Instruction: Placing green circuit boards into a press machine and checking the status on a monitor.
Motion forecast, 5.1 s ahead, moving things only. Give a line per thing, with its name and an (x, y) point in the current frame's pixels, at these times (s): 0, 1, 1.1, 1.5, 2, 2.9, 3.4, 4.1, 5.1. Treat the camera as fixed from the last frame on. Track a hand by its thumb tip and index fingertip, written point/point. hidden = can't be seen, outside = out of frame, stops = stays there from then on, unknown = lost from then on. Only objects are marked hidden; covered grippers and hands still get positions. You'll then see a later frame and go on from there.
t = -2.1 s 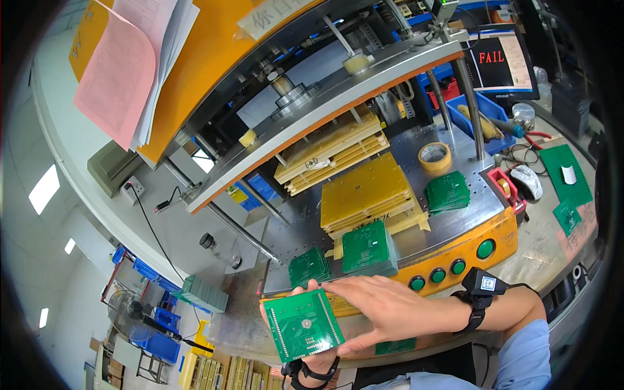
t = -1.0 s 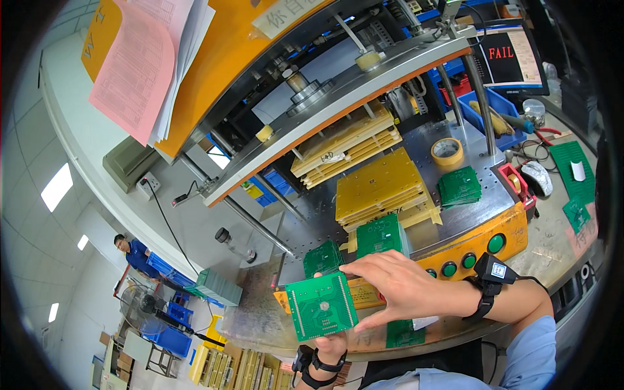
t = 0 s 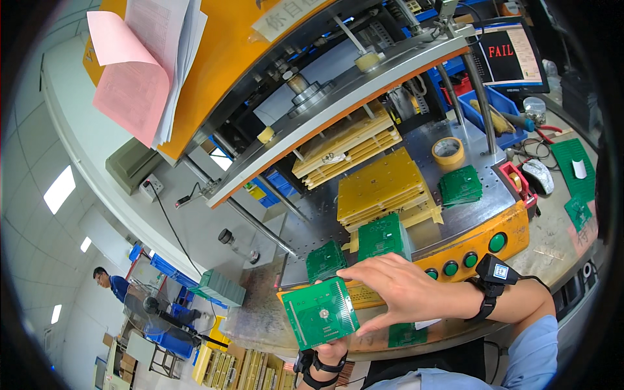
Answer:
green circuit board: (321, 313) (325, 312) (325, 311) (325, 311) (326, 311) (326, 307) (317, 324) (356, 308) (452, 183)
left hand: (322, 345)/(301, 293) (326, 350)/(304, 300) (326, 350)/(304, 301) (328, 348)/(303, 303) (327, 344)/(302, 302) (329, 344)/(308, 301) (347, 356)/(313, 283) (368, 342)/(349, 301) (359, 339)/(357, 330)
right hand: (360, 334)/(344, 272) (362, 336)/(347, 273) (362, 335)/(349, 272) (363, 333)/(348, 272) (364, 332)/(348, 272) (361, 329)/(347, 268) (352, 346)/(339, 283) (362, 360)/(345, 309) (447, 193)/(453, 170)

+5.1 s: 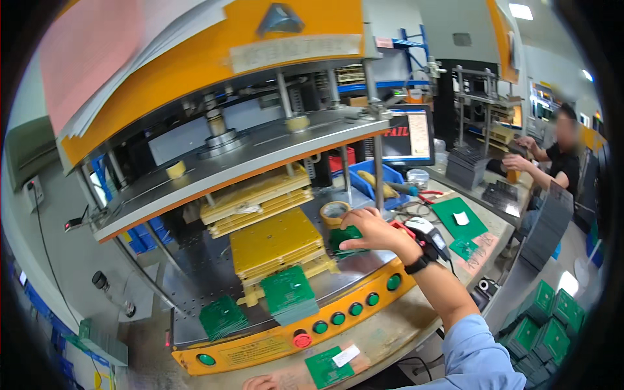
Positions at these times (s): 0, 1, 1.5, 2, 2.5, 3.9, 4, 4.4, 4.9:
green circuit board: (347, 239) (272, 236) (272, 236) (272, 235) (272, 235) (272, 235) (269, 236) (221, 292) (224, 316)
green circuit board: (287, 289) (287, 289) (287, 289) (287, 289) (287, 289) (287, 289) (287, 289) (286, 291) (280, 264)
left hand: outside/(271, 383) (283, 385)/(278, 381) (281, 383)/(277, 381) (240, 380)/(226, 371) (234, 377)/(229, 375) (272, 251)/(253, 232) (271, 250)/(256, 227) (231, 309)/(210, 279) (264, 385)/(259, 380)
right hand: (342, 248)/(346, 229) (279, 253)/(269, 233) (277, 250)/(268, 233) (296, 337)/(286, 309) (294, 336)/(283, 310) (299, 330)/(286, 307) (297, 333)/(282, 310) (301, 324)/(288, 300) (286, 288)/(275, 255)

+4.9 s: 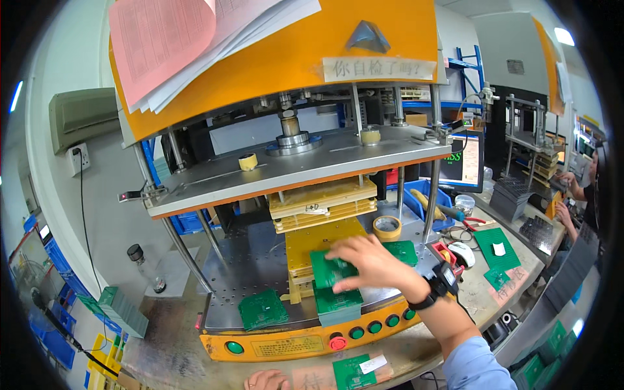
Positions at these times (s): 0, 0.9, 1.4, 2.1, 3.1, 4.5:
green circuit board: (333, 267) (328, 238) (327, 238) (327, 239) hidden (260, 306)
left hand: (284, 381)/(281, 375) (286, 379)/(283, 375) (277, 376)/(276, 375) (279, 376)/(277, 375) (260, 371)/(254, 369) (317, 273)/(303, 253)
right hand: (335, 291)/(330, 258) (328, 253)/(325, 235) (328, 258)/(323, 238) (323, 255)/(315, 236) (328, 341)/(322, 310) (332, 341)/(323, 310)

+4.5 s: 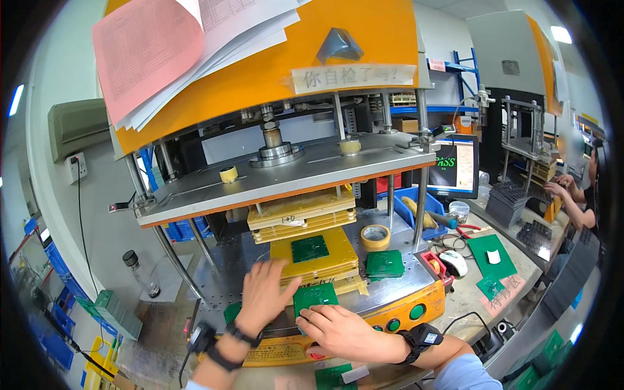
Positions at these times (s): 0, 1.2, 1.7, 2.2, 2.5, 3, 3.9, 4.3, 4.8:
left hand: (297, 283)/(284, 263) outside outside unknown
right hand: (311, 350)/(301, 319) outside outside outside outside outside outside outside outside

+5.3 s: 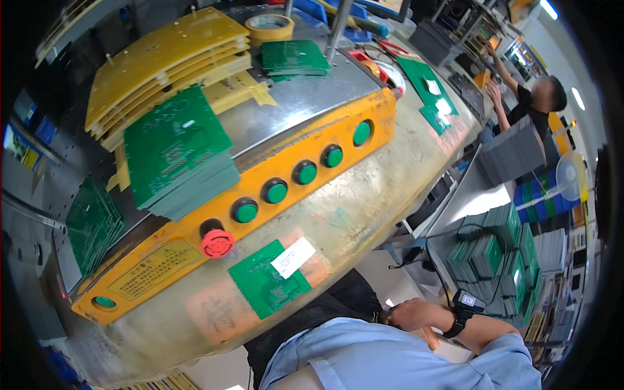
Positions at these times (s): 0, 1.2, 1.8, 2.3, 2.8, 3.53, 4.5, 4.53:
green circuit board: (175, 144) (175, 144) (175, 144) (204, 140) (184, 58) (177, 60) (147, 44) (147, 44)
thin dark pen-like tool: hidden hidden (133, 338) (186, 320) (189, 321) hidden hidden hidden
right hand: (392, 325)/(386, 325) (291, 149)/(272, 136) (266, 146)/(254, 124) (194, 184)/(186, 120) (161, 73)/(156, 44) (164, 76)/(156, 51) (200, 226)/(159, 174) (200, 227)/(159, 177)

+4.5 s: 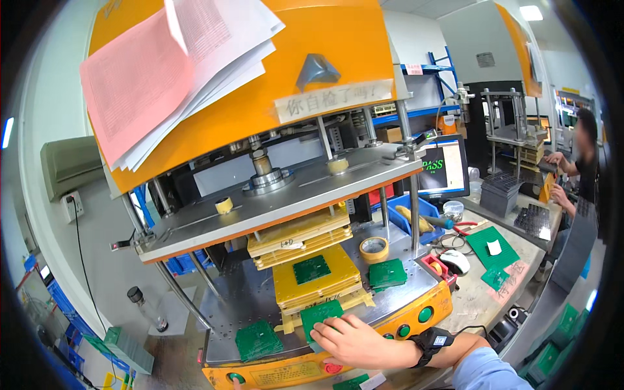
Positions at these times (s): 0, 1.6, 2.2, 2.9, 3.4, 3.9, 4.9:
green circuit board: (311, 269) (311, 269) (260, 310) (257, 338) stops
green circuit board: (322, 317) (322, 317) (325, 318) (317, 271) (312, 266) (314, 266) hidden
left hand: outside/(253, 389) (301, 308)/(285, 289) (264, 328)/(249, 304) outside outside outside outside
right hand: (328, 356)/(315, 330) (327, 351)/(315, 331) (333, 354)/(322, 324) (319, 290)/(314, 268) (315, 282)/(310, 263) (315, 283)/(312, 265) (315, 358)/(311, 342)

